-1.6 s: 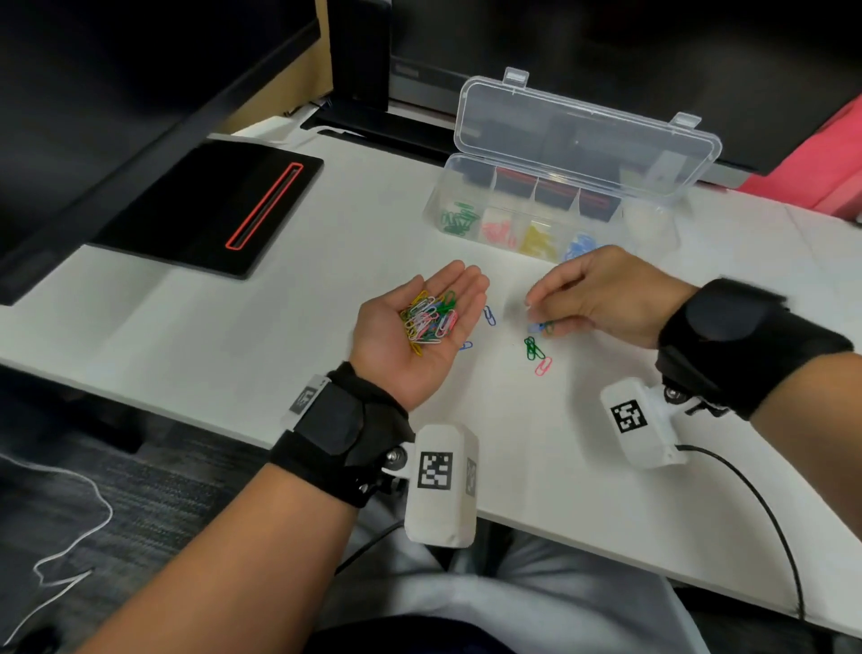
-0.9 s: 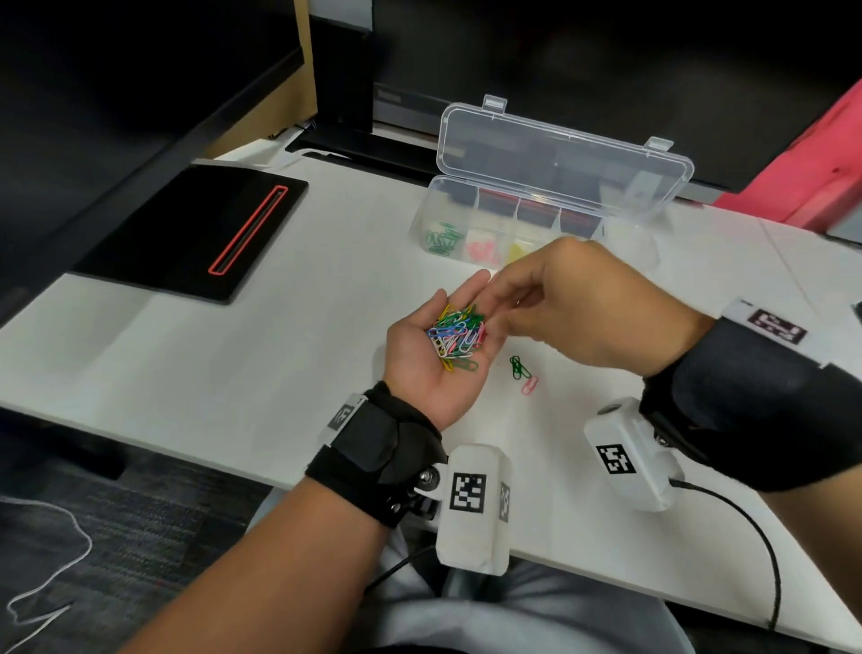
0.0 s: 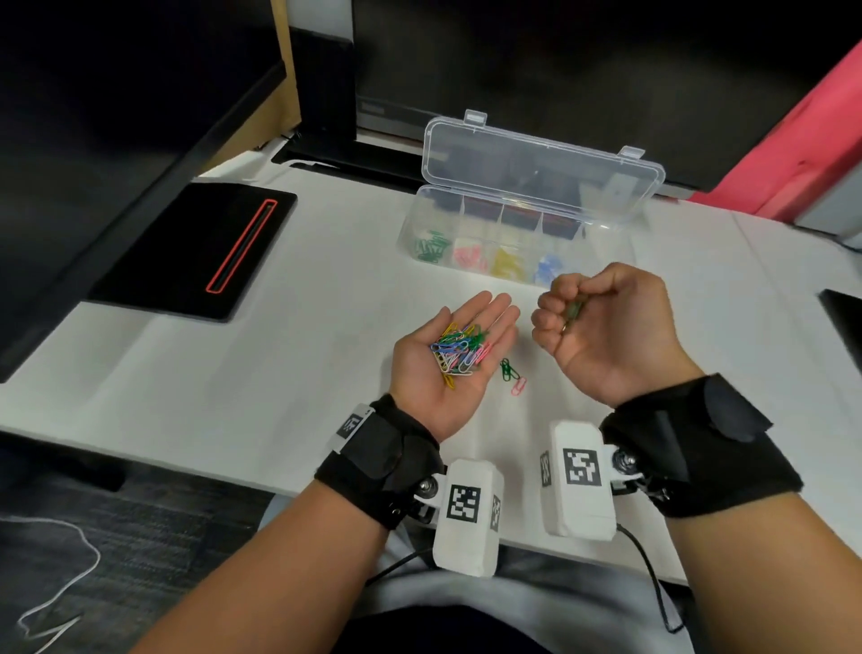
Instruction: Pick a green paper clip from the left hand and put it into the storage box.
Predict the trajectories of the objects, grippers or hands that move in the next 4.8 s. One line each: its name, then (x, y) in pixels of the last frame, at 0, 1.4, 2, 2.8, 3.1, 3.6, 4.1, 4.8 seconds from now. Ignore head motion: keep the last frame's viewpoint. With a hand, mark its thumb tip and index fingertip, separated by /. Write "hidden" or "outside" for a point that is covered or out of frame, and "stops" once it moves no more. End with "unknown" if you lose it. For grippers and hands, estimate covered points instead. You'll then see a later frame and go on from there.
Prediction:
bunch of mixed-color paper clips: (458, 349) (461, 352) (410, 334) (384, 326) (376, 321) (378, 321) (390, 324) (450, 342)
small cluster of green paper clips: (508, 369) (508, 369) (504, 360) (537, 307) (523, 231) hidden hidden hidden
left hand: (454, 314)/(493, 305) (455, 312)/(493, 305) (403, 295)/(439, 280) (371, 289)/(408, 269) (361, 285)/(396, 264) (363, 283)/(399, 261) (371, 286)/(411, 268) (428, 313)/(475, 298)
right hand: (578, 283)/(573, 293) (518, 309)/(520, 298) (501, 367)/(518, 355) (523, 309)/(530, 307) (500, 191)/(522, 217) (414, 143)/(423, 169) (397, 281)/(401, 287) (470, 328)/(456, 311)

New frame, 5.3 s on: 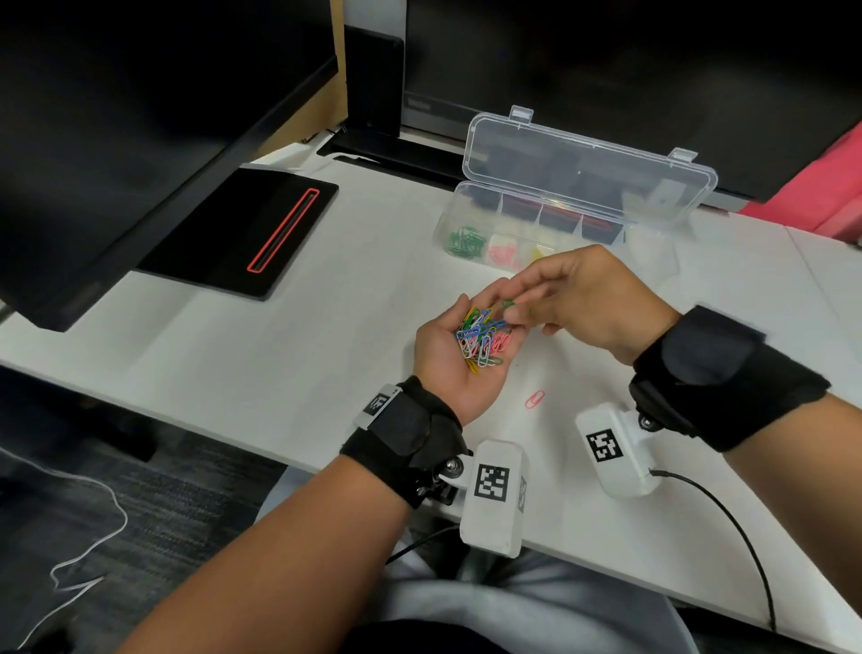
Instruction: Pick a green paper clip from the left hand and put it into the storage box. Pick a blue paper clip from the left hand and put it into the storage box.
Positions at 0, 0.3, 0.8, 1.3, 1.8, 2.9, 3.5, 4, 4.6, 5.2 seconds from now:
bunch of mixed-color paper clips: (482, 337) (481, 338) (481, 338) (483, 341) (490, 348) (487, 349) (488, 343) (459, 323) (429, 303) (429, 305)
green paper clips: (501, 307) (524, 287) (544, 285) (566, 284) hidden hidden (487, 297) hidden hidden hidden
left hand: (465, 305)/(505, 296) (468, 303)/(504, 293) (470, 300)/(508, 290) (472, 300)/(513, 292) (482, 305)/(520, 298) (471, 300)/(516, 293) (473, 300)/(521, 297) (443, 286)/(490, 278) (413, 266)/(457, 250) (413, 269)/(454, 253)
right hand: (506, 315)/(502, 301) (522, 297)/(509, 282) (524, 288)/(508, 310) (563, 281)/(570, 282) (488, 326)/(487, 324) (478, 317)/(472, 319) (497, 302)/(494, 302) (555, 246)/(572, 262) (517, 143)/(528, 167) (483, 133)/(475, 162)

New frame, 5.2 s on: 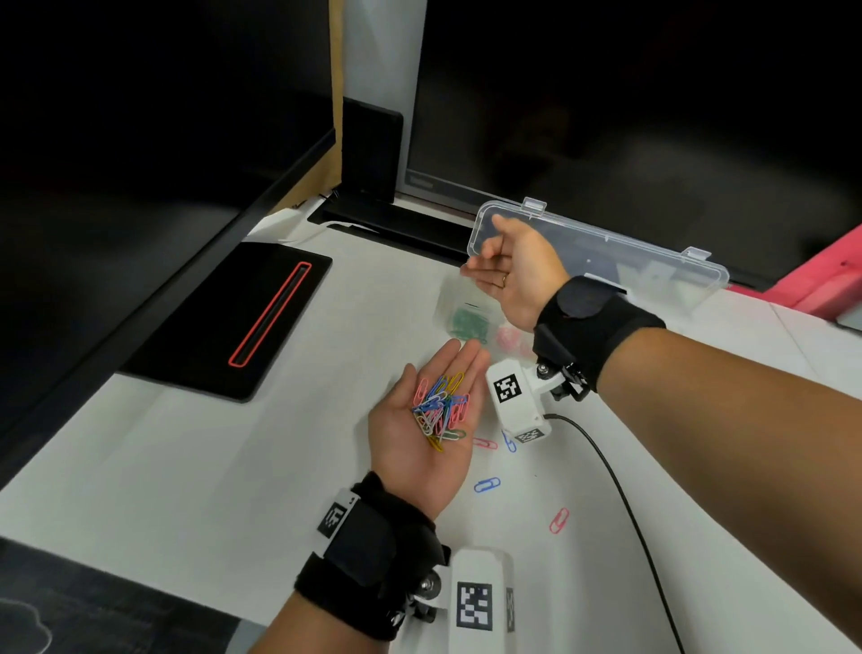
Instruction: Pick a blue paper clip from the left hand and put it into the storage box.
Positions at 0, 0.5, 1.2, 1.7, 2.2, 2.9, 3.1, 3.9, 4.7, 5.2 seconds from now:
bunch of mixed-color paper clips: (439, 409) (447, 408) (494, 433) (503, 435) (507, 437) (507, 456) (506, 462) (508, 450) (511, 447) (503, 455)
blue paper clips: hidden hidden hidden hidden hidden hidden hidden hidden (522, 424) (561, 426)
left hand: (421, 366)/(467, 351) (423, 366)/(471, 348) (473, 391)/(521, 380) (482, 394)/(533, 385) (486, 395)/(538, 384) (489, 400)/(523, 420) (493, 400)/(533, 419) (490, 399)/(546, 396) (488, 398)/(549, 397) (485, 400)/(540, 409)
right hand: (495, 221)/(488, 253) (471, 357)/(474, 369) (531, 416)/(523, 419) (564, 363)/(578, 382) (520, 409)/(513, 407) (513, 434)/(487, 431) (511, 441)/(477, 441) (513, 434)/(502, 428) (534, 385)/(542, 432) (508, 455)/(489, 448)

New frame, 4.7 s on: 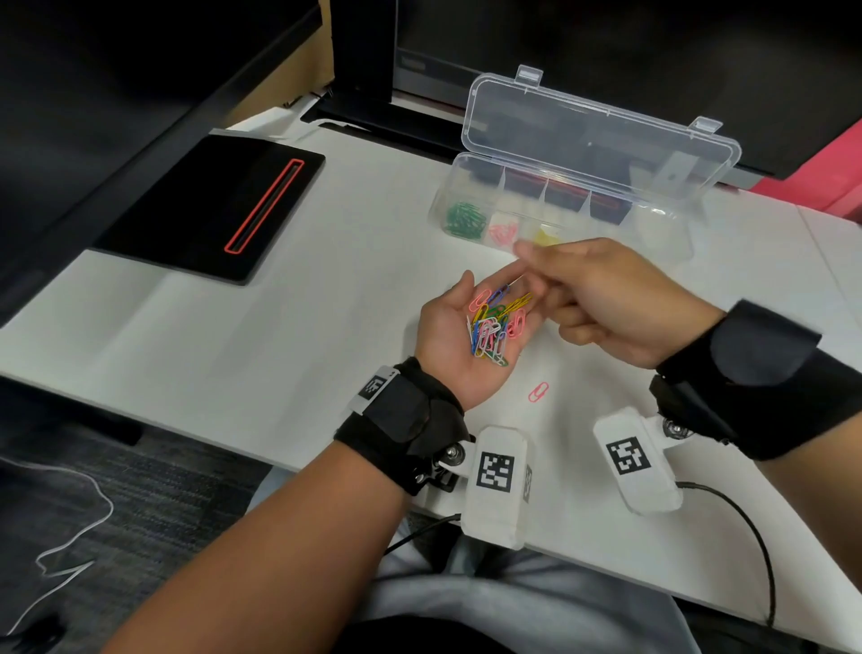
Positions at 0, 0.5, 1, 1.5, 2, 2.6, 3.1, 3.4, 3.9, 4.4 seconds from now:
bunch of mixed-color paper clips: (494, 325) (487, 333) (486, 333) (492, 321) (492, 326) (489, 325) (487, 327) (481, 330) (478, 322) (477, 323)
blue paper clips: (500, 293) (537, 292) (569, 275) (602, 256) hidden hidden hidden (490, 316) (522, 286) hidden
left hand: (474, 280)/(532, 275) (472, 284)/(522, 286) (469, 281)/(520, 275) (469, 278)/(524, 270) (468, 277)/(529, 274) (473, 280)/(528, 281) (470, 278)/(527, 278) (472, 280)/(519, 277) (465, 278)/(512, 269) (465, 279)/(511, 272)
right hand: (512, 252)/(520, 302) (485, 323)/(467, 314) (479, 309)/(468, 309) (583, 249)/(588, 258) (502, 300)/(493, 288) (608, 271)/(614, 278) (510, 335)/(486, 308) (502, 319)/(494, 314) (539, 287)/(556, 298) (660, 153)/(668, 198)

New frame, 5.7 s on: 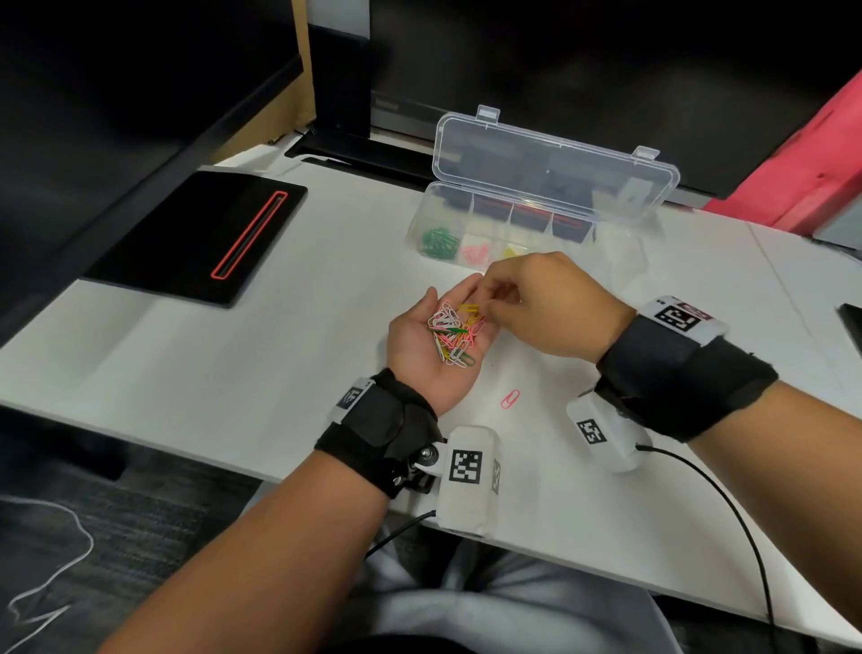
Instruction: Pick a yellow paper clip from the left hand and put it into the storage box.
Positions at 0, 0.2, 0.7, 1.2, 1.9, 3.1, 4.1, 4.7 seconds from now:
bunch of mixed-color paper clips: (454, 334) (455, 333) (458, 335) (455, 333) (455, 335) (432, 345) (423, 338) (421, 335)
yellow paper clips: (470, 310) (487, 279) (502, 272) (519, 264) hidden (550, 335) hidden (563, 220)
left hand: (438, 292)/(482, 284) (439, 294)/(485, 288) (439, 292)/(485, 282) (442, 291)/(489, 284) (442, 290)/(490, 281) (430, 300)/(472, 292) (415, 291)/(457, 280) (414, 289)/(456, 280)
right hand: (487, 303)/(479, 309) (504, 284)/(497, 282) (498, 266)/(493, 285) (513, 262)/(520, 269) (484, 307)/(479, 312) (537, 309)/(536, 276) (553, 195)/(542, 202) (572, 162)/(552, 181)

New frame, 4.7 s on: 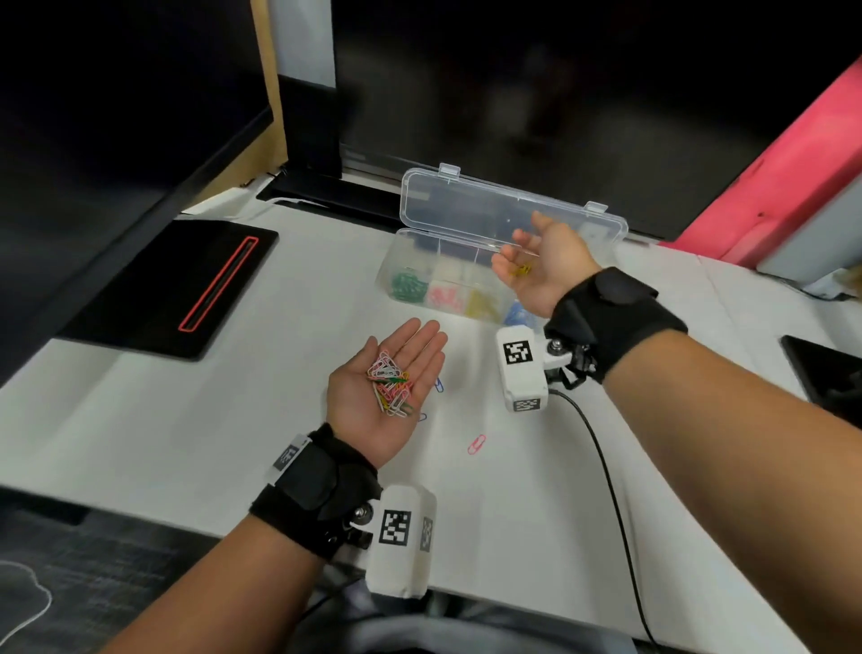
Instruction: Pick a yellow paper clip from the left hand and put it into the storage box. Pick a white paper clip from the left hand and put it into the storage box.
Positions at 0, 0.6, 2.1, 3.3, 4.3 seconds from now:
bunch of mixed-color paper clips: (389, 383) (396, 379) (448, 388) (454, 376) (464, 388)
white paper clip: hidden hidden hidden (443, 412) (535, 361)
left hand: (381, 339)/(422, 328) (388, 337)/(428, 325) (436, 348)/(479, 339) (437, 337)/(494, 342) (437, 331)/(501, 342)
right hand: (528, 217)/(510, 235) (462, 336)/(456, 339) (479, 377)/(479, 395) (443, 404)/(454, 411) (533, 359)/(528, 363)

